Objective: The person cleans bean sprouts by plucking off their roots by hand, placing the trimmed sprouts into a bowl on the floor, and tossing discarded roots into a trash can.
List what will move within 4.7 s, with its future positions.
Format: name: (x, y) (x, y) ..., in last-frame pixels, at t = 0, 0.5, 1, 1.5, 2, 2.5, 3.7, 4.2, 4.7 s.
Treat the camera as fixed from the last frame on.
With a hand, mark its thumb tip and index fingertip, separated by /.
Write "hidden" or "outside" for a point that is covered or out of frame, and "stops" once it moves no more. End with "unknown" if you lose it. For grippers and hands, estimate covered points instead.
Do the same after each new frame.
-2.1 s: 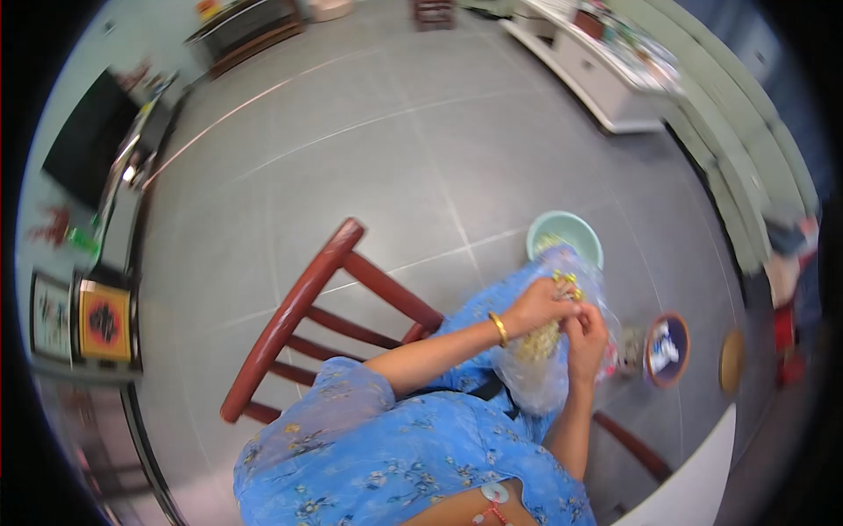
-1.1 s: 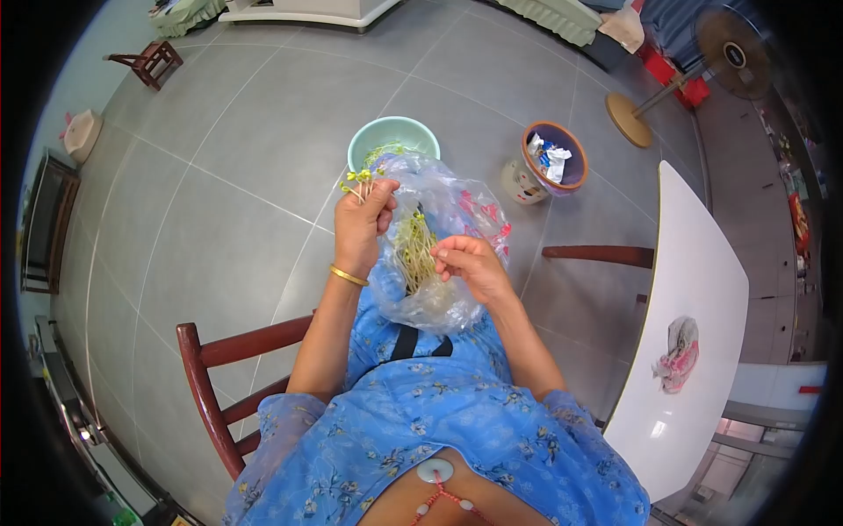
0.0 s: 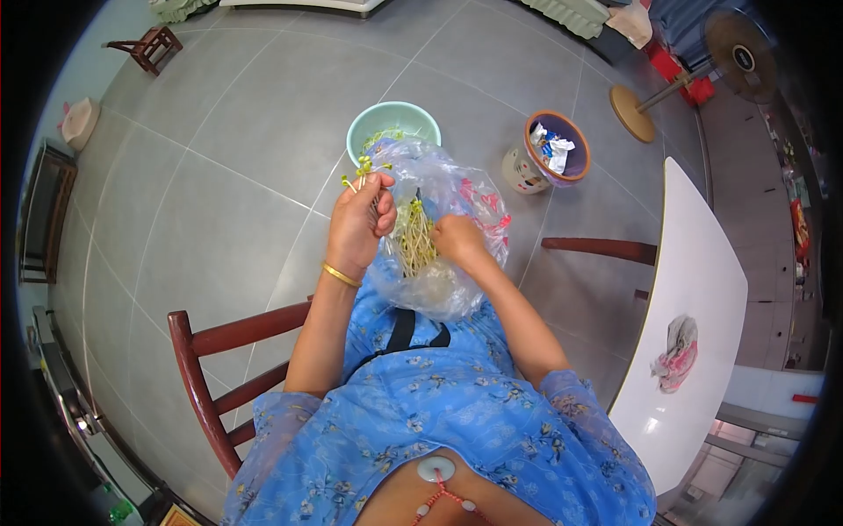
bunch of bean sprouts: (364, 178) (380, 182) (407, 201) (380, 187) (387, 190) (411, 203) (391, 193) (369, 181) (358, 183)
left hand: (371, 175)/(387, 183) (392, 183)/(404, 192) (424, 207)/(426, 211) (401, 198)/(405, 203) (409, 204)/(412, 205) (433, 213)/(439, 216) (406, 192)/(415, 198) (388, 186)/(395, 194) (375, 186)/(383, 188)
right hand: (432, 233)/(441, 235) (424, 241)/(432, 241) (450, 221)/(449, 225) (434, 224)/(437, 230) (424, 239)/(433, 241) (447, 243)/(450, 245) (468, 215)/(460, 214) (466, 219)/(457, 220) (407, 239)/(415, 240)

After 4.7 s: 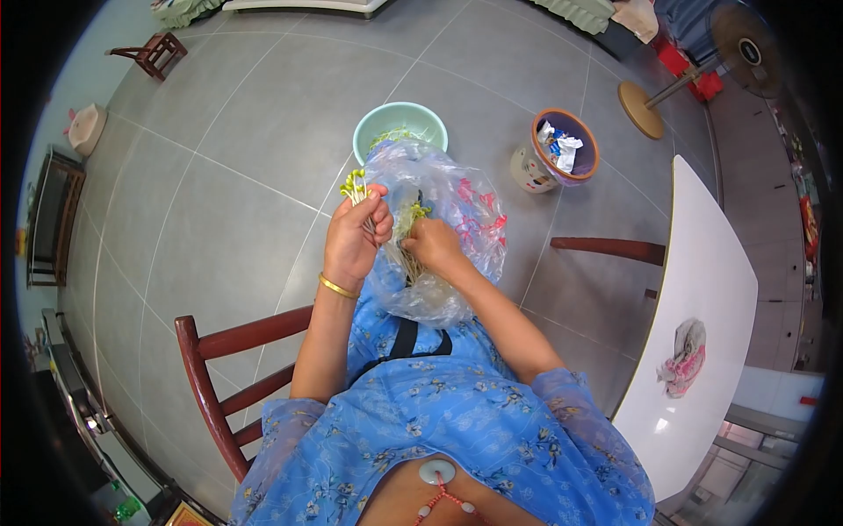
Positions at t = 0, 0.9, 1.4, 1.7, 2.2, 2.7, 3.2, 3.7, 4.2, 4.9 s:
bunch of bean sprouts: (356, 189) (383, 193) (412, 208) (411, 211) (418, 222) (411, 214) (418, 214) (416, 214) (394, 197) (354, 125)
single bean sprout: hidden (440, 238) (439, 233) (443, 229) (445, 240) (458, 240) (445, 236) (440, 234) hidden hidden
left hand: (373, 192)/(382, 193) (404, 204)/(408, 204) (431, 224)/(433, 223) (430, 232)/(432, 235) (435, 243)/(427, 250) (431, 236)/(432, 241) (436, 227)/(433, 234) (435, 235)/(432, 232) (406, 211)/(414, 199) (367, 136)/(376, 124)
right hand: (411, 243)/(418, 243) (443, 244)/(446, 245) (438, 235)/(437, 243) (452, 233)/(446, 237) (458, 247)/(453, 243) (480, 223)/(475, 230) (470, 220)/(460, 224) (449, 243)/(450, 242) (438, 240)/(430, 244) (556, 123)/(552, 121)

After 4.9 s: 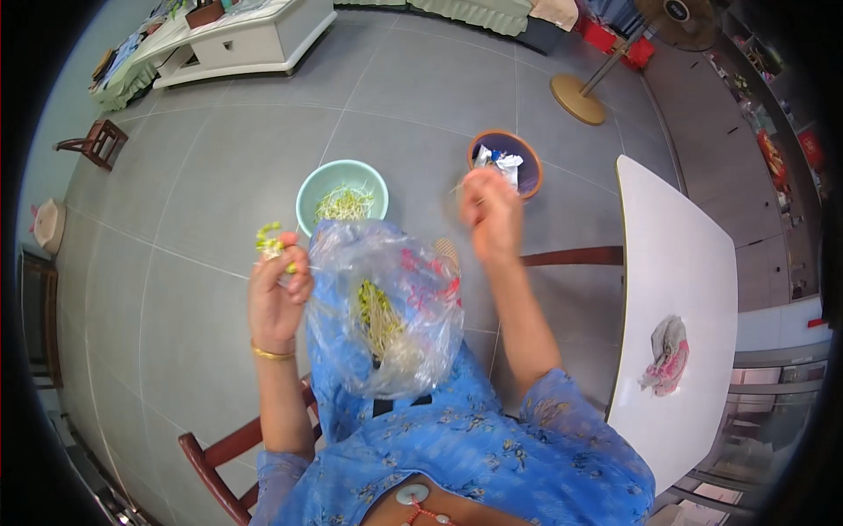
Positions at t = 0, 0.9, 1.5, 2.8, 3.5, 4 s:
left hand: (287, 254)/(293, 237) (324, 179)/(312, 177) outside (353, 323)/(354, 308) (369, 332)/(381, 333) (338, 338)/(349, 338)
right hand: (475, 183)/(470, 181) (489, 213)/(489, 211) (485, 252)/(478, 248) (371, 328)/(382, 326) (389, 369)/(395, 366) (357, 330)/(350, 322)

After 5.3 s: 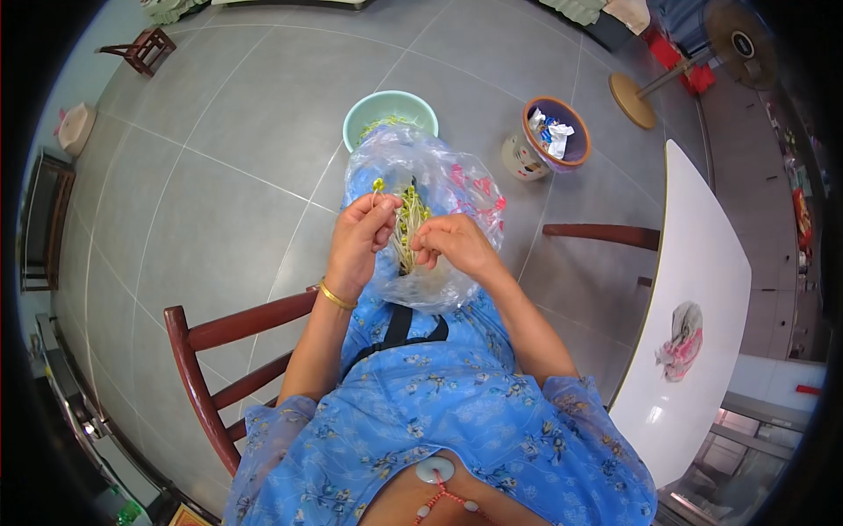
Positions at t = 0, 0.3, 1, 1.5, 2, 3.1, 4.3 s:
small bunch of bean sprouts: (378, 192) (351, 190) (379, 200) (381, 196) (347, 189) (352, 181) (356, 183)
left hand: (388, 200)/(397, 204) (351, 183)/(364, 188) (395, 209)/(396, 204) (395, 197)/(404, 202) (350, 175)/(366, 181) (383, 183)/(389, 182) (390, 183)/(393, 178)
right hand: (422, 236)/(415, 244) (442, 206)/(431, 216) (433, 212)/(436, 214) (413, 225)/(409, 232) (450, 207)/(443, 207) (416, 236)/(419, 241) (409, 233)/(404, 239)

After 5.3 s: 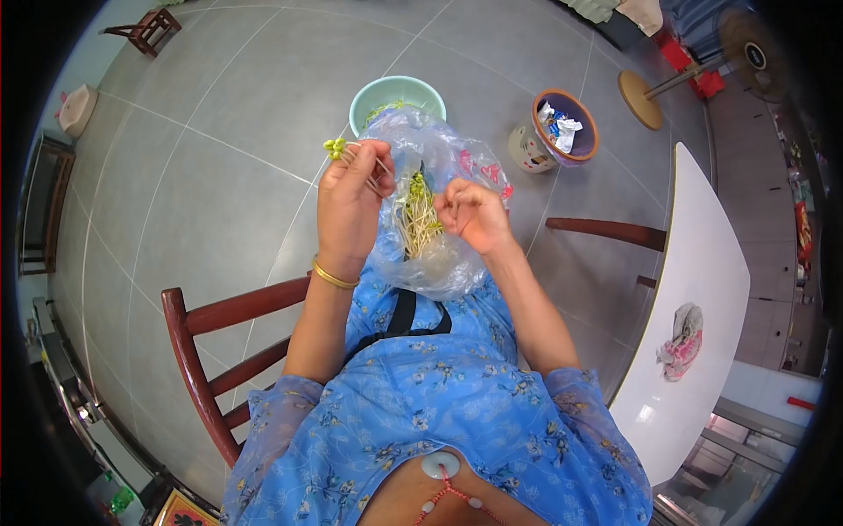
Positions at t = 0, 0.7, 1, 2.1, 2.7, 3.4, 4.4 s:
small bunch of bean sprouts: (342, 154) (380, 162) (390, 167) (430, 192) (421, 183) (395, 164) (382, 164)
single bean sprout: hidden (455, 198) (473, 197) (477, 187) (446, 204) hidden hidden
left hand: (369, 148)/(386, 148) (399, 168)/(407, 170) (419, 177)/(425, 174) (454, 206)/(458, 207) (445, 200)/(443, 202) (411, 177)/(419, 172) (399, 174)/(404, 173)
right hand: (457, 195)/(452, 196) (461, 195)/(458, 202) (488, 179)/(480, 185) (482, 178)/(472, 183) (451, 204)/(450, 208) (597, 122)/(602, 119) (499, 203)/(492, 200)

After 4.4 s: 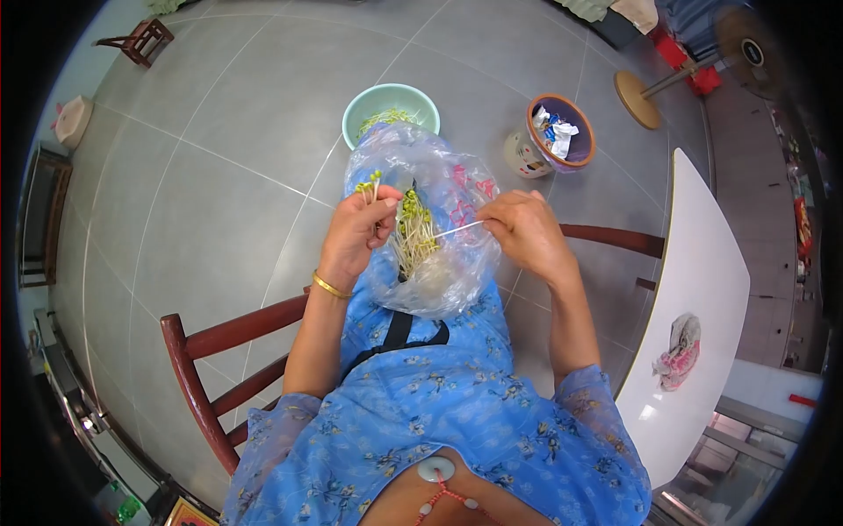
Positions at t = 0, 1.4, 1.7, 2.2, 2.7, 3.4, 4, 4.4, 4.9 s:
small bunch of bean sprouts: (370, 188) (355, 189) (358, 188) (355, 194) (400, 208) (404, 213) (386, 192) (372, 188) (363, 196)
left hand: (388, 198)/(393, 196) (365, 184)/(376, 185) (377, 192)/(386, 188) (381, 199)/(385, 196) (423, 222)/(430, 221) (423, 224)/(431, 236) (402, 201)/(414, 202) (389, 194)/(400, 193) (382, 200)/(393, 197)
right hand: (490, 224)/(483, 222) (434, 216)/(431, 227) (418, 225)/(430, 226) (419, 225)/(428, 228) (450, 212)/(450, 215) (464, 195)/(460, 204) (611, 90)/(609, 93) (568, 111)/(568, 107) (412, 235)/(416, 234)

